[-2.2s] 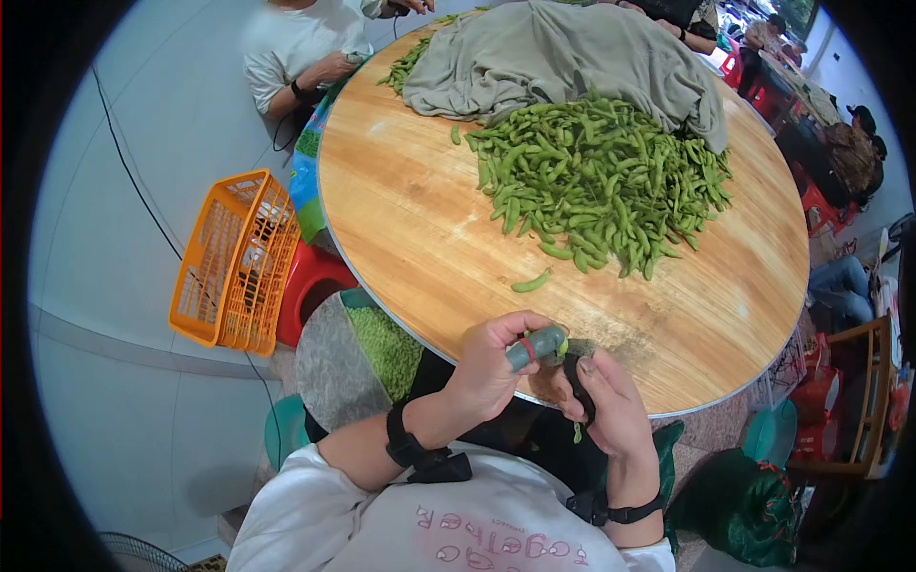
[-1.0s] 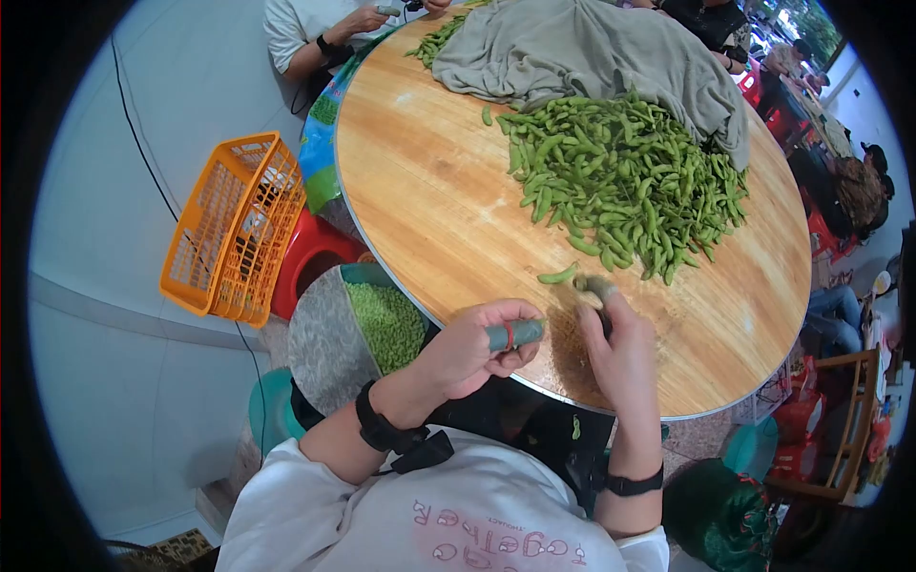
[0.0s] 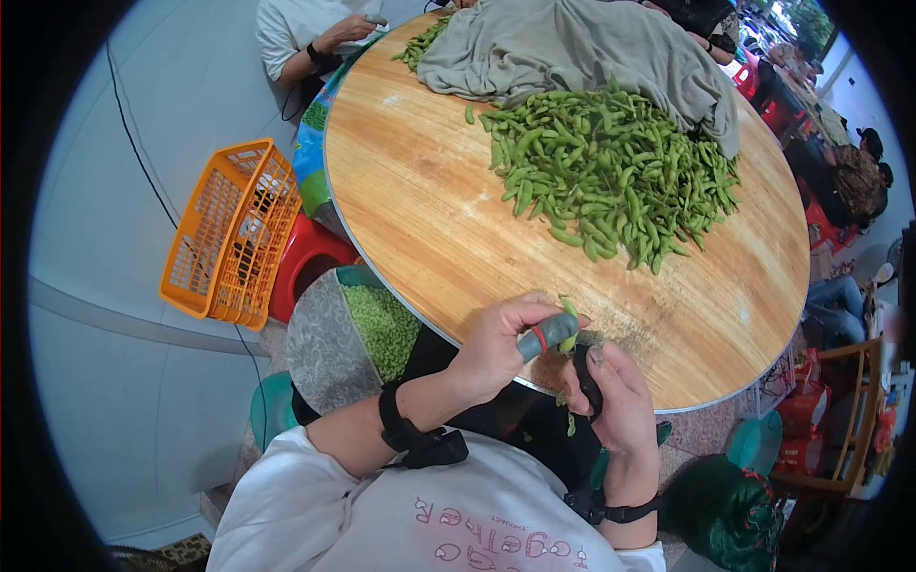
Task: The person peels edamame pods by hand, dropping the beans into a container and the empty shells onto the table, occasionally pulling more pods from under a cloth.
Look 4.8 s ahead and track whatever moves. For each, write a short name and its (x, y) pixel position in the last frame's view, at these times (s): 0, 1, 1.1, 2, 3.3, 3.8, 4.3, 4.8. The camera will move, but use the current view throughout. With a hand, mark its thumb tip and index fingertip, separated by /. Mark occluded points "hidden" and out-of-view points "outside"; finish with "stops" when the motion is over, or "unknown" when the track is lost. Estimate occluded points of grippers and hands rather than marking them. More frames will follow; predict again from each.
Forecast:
green edamame pod: (568, 326) (582, 313) (582, 314) (573, 339) (565, 393) (565, 393) hidden hidden
green edamame pod: hidden hidden hidden hidden hidden (600, 313) (574, 337) (573, 347)
left hand: (565, 335)/(581, 329) (582, 326)/(585, 301) (579, 321)/(585, 299) (559, 341)/(565, 322) (346, 288)/(350, 279) (555, 359)/(592, 332) (572, 325)/(574, 329) (574, 333)/(577, 334)
right hand: (595, 347)/(573, 361) (596, 327)/(586, 338) (596, 326)/(585, 341) (589, 317)/(589, 322) (650, 264)/(662, 263) (611, 338)/(620, 341) (598, 349)/(584, 375) (587, 347)/(577, 358)

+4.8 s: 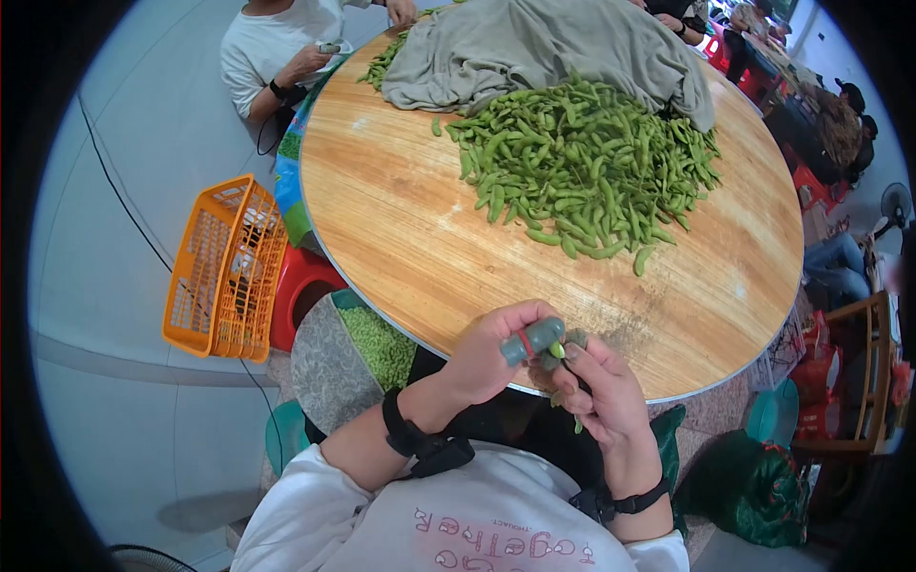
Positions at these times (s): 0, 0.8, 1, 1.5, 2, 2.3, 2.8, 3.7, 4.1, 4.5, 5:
green edamame pod: (557, 347) (581, 395) hidden hidden hidden hidden hidden hidden hidden hidden hidden
green edamame pod: (641, 259) (595, 299) (568, 332) (565, 352) (571, 328) (576, 321) (565, 311) hidden hidden hidden hidden
green edamame pod: hidden hidden hidden hidden hidden hidden hidden (590, 329) (570, 335) (577, 360) (577, 325)
left hand: (553, 334)/(558, 335) (563, 352)/(578, 324) (563, 333)/(577, 317) (568, 356)/(571, 356) (569, 346)/(580, 313) (569, 336)/(592, 298) (551, 318)/(566, 292) (578, 342)/(590, 312) (568, 326)/(574, 323) (578, 344)/(583, 344) (586, 326)/(591, 309)
right hand: (571, 346)/(561, 359) (604, 315)/(610, 311) (579, 346)/(569, 350) (584, 359)/(570, 370) (589, 344)/(585, 356) (595, 309)/(587, 317) (591, 294)/(584, 303) (593, 336)/(592, 341) (598, 346)/(580, 364) (589, 359)/(572, 356) (589, 330)/(586, 333)

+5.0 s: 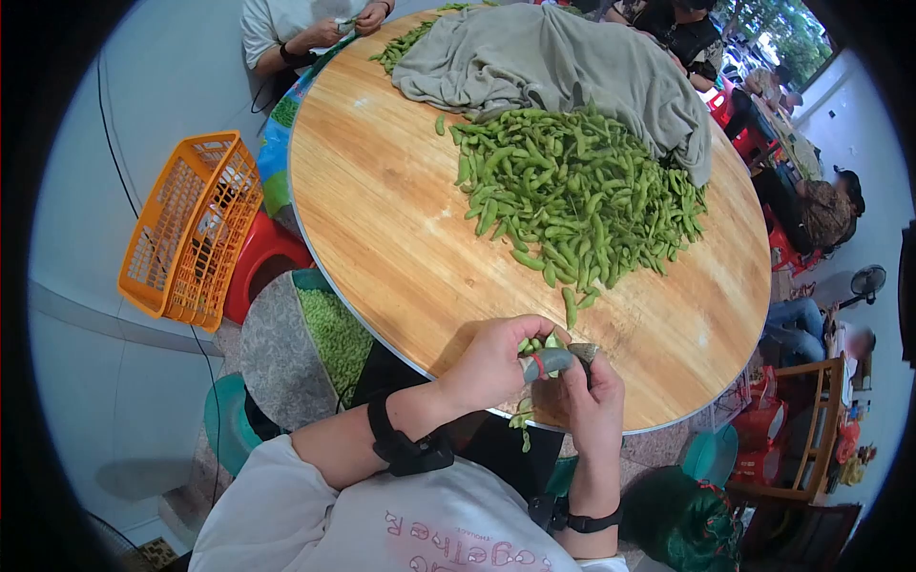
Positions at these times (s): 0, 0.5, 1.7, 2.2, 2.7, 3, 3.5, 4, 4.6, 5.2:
handful of shelled green beans: (530, 345) (534, 363) (523, 341) (517, 348) (511, 355) (507, 360) (518, 353) (512, 344) (513, 349) (513, 355)
left hand: (562, 357)/(568, 341) (548, 376)/(584, 340) (549, 349)/(563, 330) (505, 319)/(520, 310) (544, 371)/(552, 359) (546, 366)/(554, 357) (550, 373)/(552, 360) (521, 325)/(536, 318) (547, 374)/(566, 353) (544, 368)/(544, 359)
right hand: (563, 361)/(558, 363) (579, 363)/(571, 363) (567, 354)/(571, 351) (570, 406)/(593, 417) (557, 382)/(561, 389) (562, 379)/(551, 401) (553, 374)/(543, 382) (597, 301)/(607, 305) (572, 375)/(565, 381) (562, 381)/(547, 393)

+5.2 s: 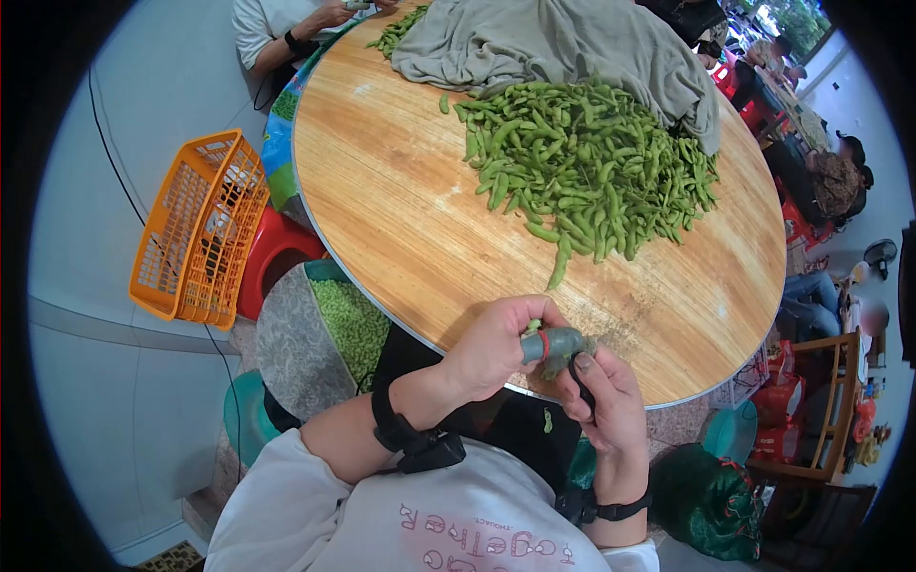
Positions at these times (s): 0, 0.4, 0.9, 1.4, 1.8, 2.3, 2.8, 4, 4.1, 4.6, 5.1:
green edamame pod: (570, 352) (570, 335) (561, 327) hidden hidden hidden hidden hidden hidden hidden hidden
green edamame pod: hidden hidden hidden hidden (596, 328) (575, 323) (577, 329) hidden hidden hidden hidden
green edamame pod: hidden hidden hidden hidden hidden hidden hidden (563, 307) (574, 306) (551, 320) (559, 350)
handful of shelled green beans: (532, 327) (541, 330) hidden hidden hidden (541, 315) (548, 337) (513, 336) (522, 319) hidden hidden
left hand: (565, 340)/(565, 331) (572, 347)/(574, 335) (553, 317)/(568, 311) (575, 333)/(588, 327) (580, 321)/(599, 311) (580, 324)/(580, 321) (578, 350)/(582, 339) (542, 339)/(559, 318) (542, 329)/(558, 304) (550, 324)/(544, 320) (551, 352)/(553, 342)
right hand: (584, 353)/(570, 367) (581, 347)/(571, 356) (639, 251)/(651, 259) (620, 263)/(639, 266) (610, 333)/(603, 344) (589, 346)/(583, 371) (577, 364)/(575, 378) (579, 327)/(587, 315) (583, 324)/(586, 323) (581, 350)/(567, 383) (572, 360)/(566, 384)

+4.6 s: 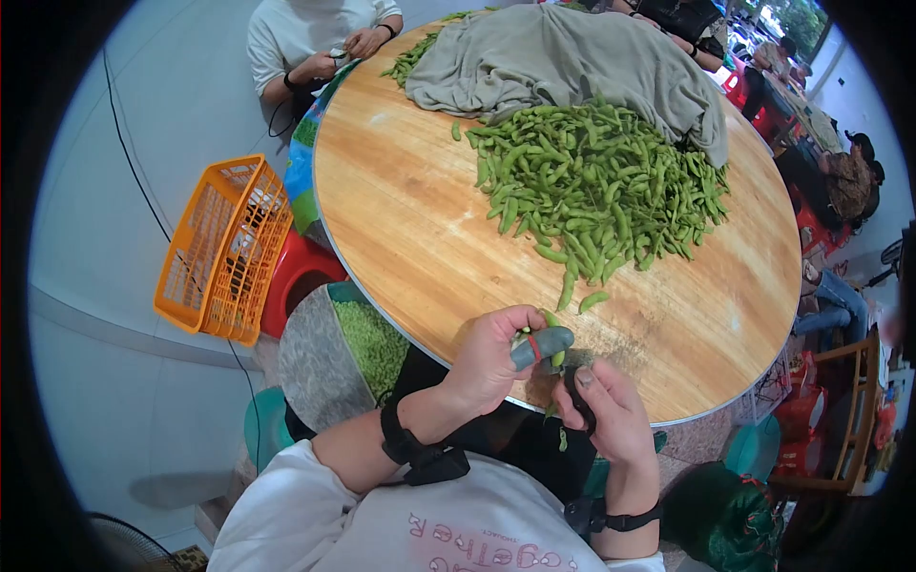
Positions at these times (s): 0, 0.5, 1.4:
green edamame pod: (555, 337) (563, 366) (568, 360)
left hand: (554, 341)/(548, 337) (553, 368)/(557, 359) (556, 379)/(587, 329)
right hand: (584, 366)/(571, 398) (575, 376)/(569, 399) (587, 357)/(581, 360)

